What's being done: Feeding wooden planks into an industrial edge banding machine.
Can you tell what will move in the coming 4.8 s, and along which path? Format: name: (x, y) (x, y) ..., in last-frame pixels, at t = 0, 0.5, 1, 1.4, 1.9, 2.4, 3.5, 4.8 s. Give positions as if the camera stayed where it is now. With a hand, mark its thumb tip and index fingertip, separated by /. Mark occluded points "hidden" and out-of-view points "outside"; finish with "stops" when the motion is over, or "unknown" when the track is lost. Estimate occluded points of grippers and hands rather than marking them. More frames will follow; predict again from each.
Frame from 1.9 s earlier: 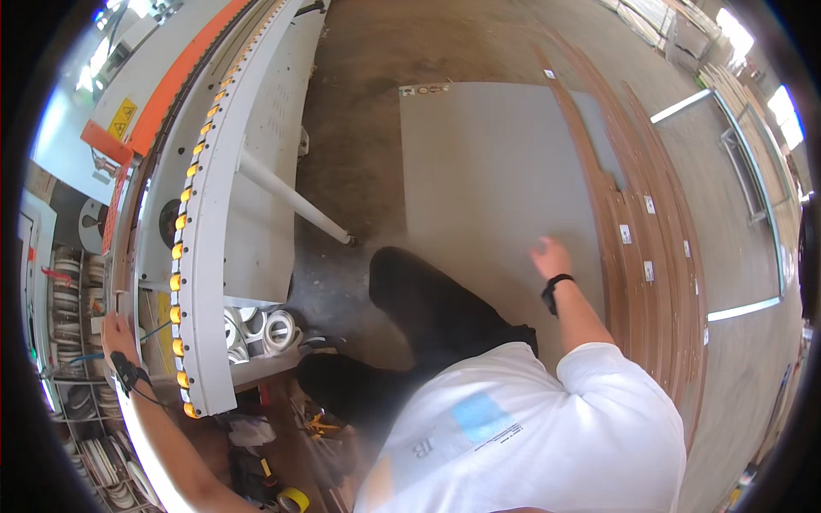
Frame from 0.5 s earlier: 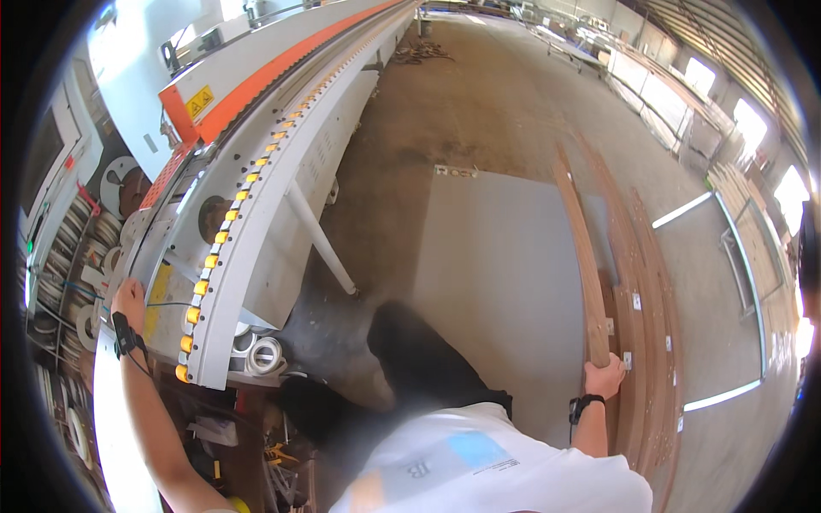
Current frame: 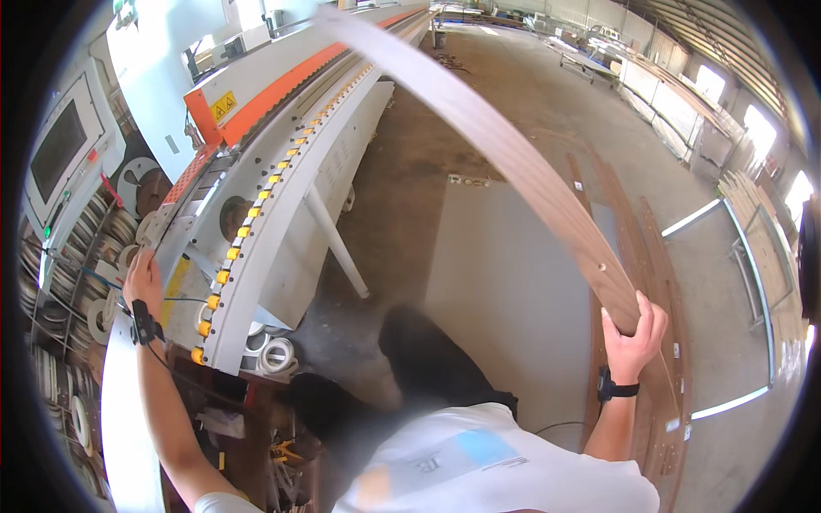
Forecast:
long brown wooden plank: (562, 212) (345, 342) (208, 323) (138, 331) (128, 342) (126, 326) (137, 311) (150, 269)
left hand: (154, 263)/(152, 258) (395, 362)/(409, 342) (196, 381)/(179, 346) (135, 422)/(122, 398) (148, 303)/(143, 295) (148, 281)/(146, 287) (131, 338)/(126, 336) (132, 325)/(131, 323)
right hand: (616, 310)/(642, 289) (448, 337)/(445, 310) (403, 331)/(404, 308) (406, 346)/(404, 331) (410, 351)/(411, 346) (411, 342)/(415, 343) (415, 331)/(417, 334) (416, 331)/(417, 336)

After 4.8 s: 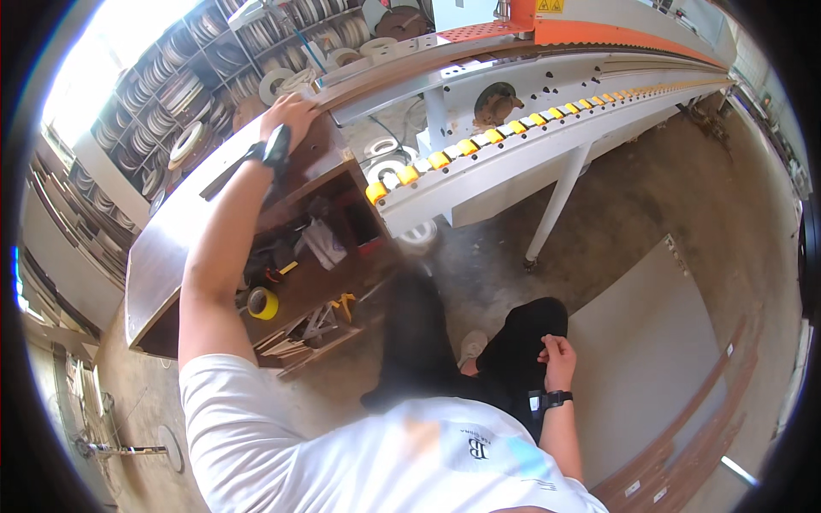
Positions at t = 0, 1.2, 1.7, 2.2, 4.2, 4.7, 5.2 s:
long brown wooden plank: (378, 74) (444, 54) (428, 55) (451, 44) hidden hidden hidden
extra-long brown wooden plank: hidden hidden (687, 413) (664, 440) (649, 409) (647, 417) (662, 396)
left hand: (314, 106)/(314, 104) (362, 85)/(363, 80) (377, 68)/(376, 59) (373, 66)/(368, 67) (382, 72)/(375, 77) (379, 73)/(379, 73) (393, 68)/(392, 65)
right hand: (548, 333)/(544, 337) (547, 330)/(543, 334) (567, 347)/(565, 346) (585, 477)/(594, 490) (515, 494)/(532, 476) (579, 467)/(573, 468) (621, 424)/(612, 419)

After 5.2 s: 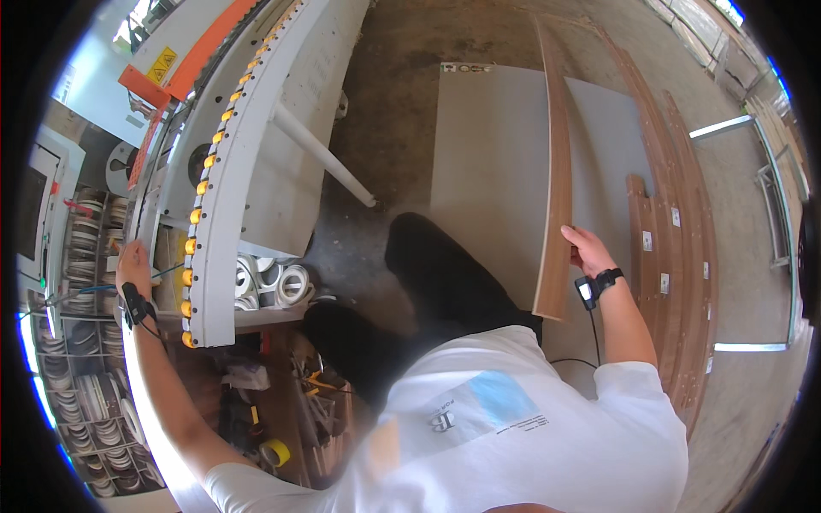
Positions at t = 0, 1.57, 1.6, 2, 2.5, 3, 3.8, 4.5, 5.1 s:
extra-long brown wooden plank: (561, 173) (258, 380) (250, 384) (200, 379) (216, 390) (187, 420) (139, 390) (127, 364) (120, 338)
left hand: (138, 242)/(137, 239) (253, 478)/(201, 444) (252, 470)/(199, 437) (227, 393)/(188, 366) (246, 418)/(191, 386) (260, 362)/(221, 321) (166, 432)/(150, 417) (140, 271)/(137, 275) (137, 258)/(137, 270)
right hand: (564, 225)/(556, 229) (425, 150)/(425, 150) (415, 155)/(413, 153) (307, 211)/(300, 223) (359, 153)/(354, 162) (268, 302)/(263, 299) (396, 249)/(395, 250) (413, 247)/(410, 244) (414, 246)/(411, 246)

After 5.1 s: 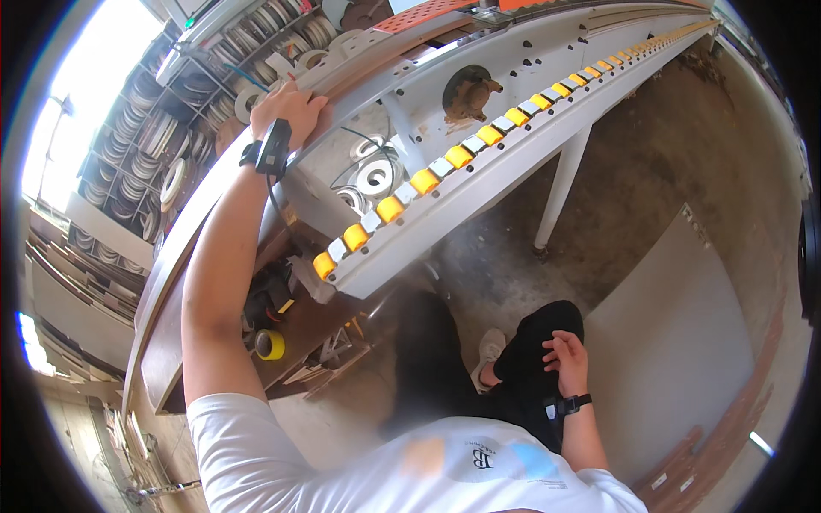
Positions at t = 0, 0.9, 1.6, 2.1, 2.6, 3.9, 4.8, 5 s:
extra-long brown wooden plank: (231, 160) (240, 155) (210, 187) (255, 143) (312, 108) (334, 78) (350, 77) (360, 68)
left hand: (322, 93)/(309, 101) (303, 119)/(300, 109) (209, 207)/(208, 203) (261, 149)/(255, 149) (331, 126)/(313, 136) (288, 125)/(285, 122) (213, 203)/(210, 200) (232, 181)/(228, 181)

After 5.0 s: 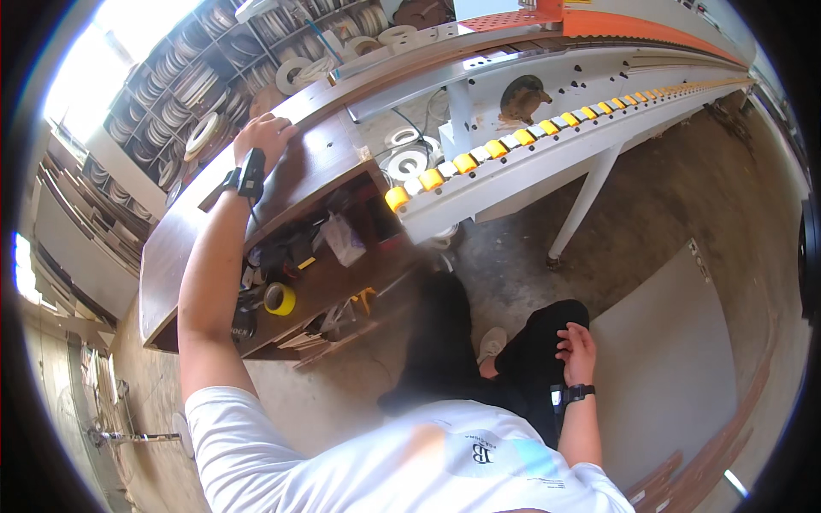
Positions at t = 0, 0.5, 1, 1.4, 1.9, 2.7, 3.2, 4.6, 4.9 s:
extra-long brown wooden plank: (436, 54) (459, 44) (468, 45) (480, 49) (462, 38) hidden hidden hidden hidden
short brown labeled plank: (624, 509) (624, 509) (624, 509) (624, 509) (624, 509) outside (607, 510) (625, 460) (637, 434)
short brown labeled plank: hidden hidden hidden hidden hidden hidden hidden (643, 447) (646, 418)
left hand: (294, 123)/(287, 124) (309, 112)/(309, 104) (321, 103)/(316, 102) (379, 81)/(377, 80) (385, 59)/(383, 52) (389, 55)/(384, 57) (392, 60)/(386, 60) stops
right hand: (573, 326)/(568, 322) (577, 329)/(572, 324) (573, 326)/(568, 321) (574, 332)/(568, 328) (601, 385)/(598, 382) outside outside (562, 489)/(579, 499) (579, 466)/(600, 473)

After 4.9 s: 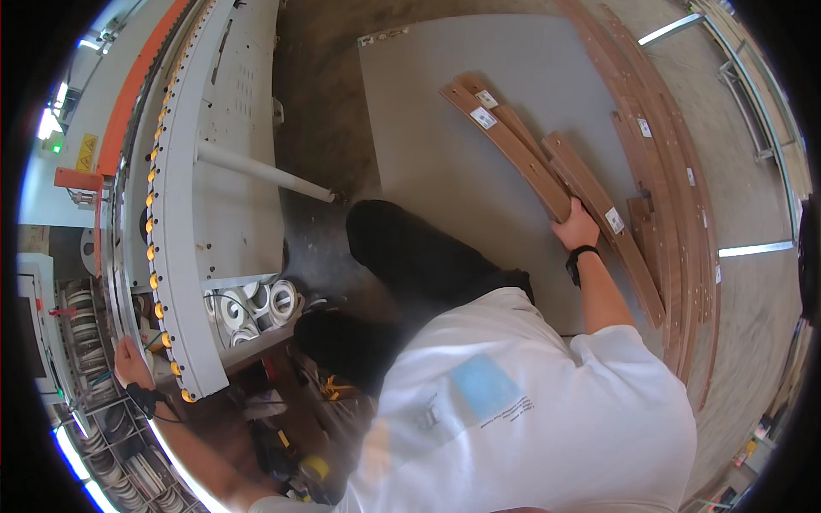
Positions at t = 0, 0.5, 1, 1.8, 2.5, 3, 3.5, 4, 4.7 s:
short brown labeled plank: (523, 158) (486, 140) (472, 130) (358, 284) (123, 367) (122, 348) (111, 329) (101, 297) (99, 297)
short brown labeled plank: (522, 133) (486, 123) (484, 126) stops
left hand: (126, 334)/(127, 335) (127, 333)/(129, 337) (128, 333)/(129, 335) (237, 300)/(217, 274) (167, 384)/(140, 372) (142, 367)/(141, 364) (131, 330)/(133, 335) (129, 291)/(128, 293) (129, 294)/(128, 294)
right hand: (555, 220)/(573, 197) (509, 193)/(530, 171) (503, 177)/(521, 155) (388, 184)/(405, 127) (353, 247)/(348, 240) (376, 250)/(381, 247) (370, 241)/(378, 240) (376, 227)/(384, 227) (376, 219)/(381, 222)

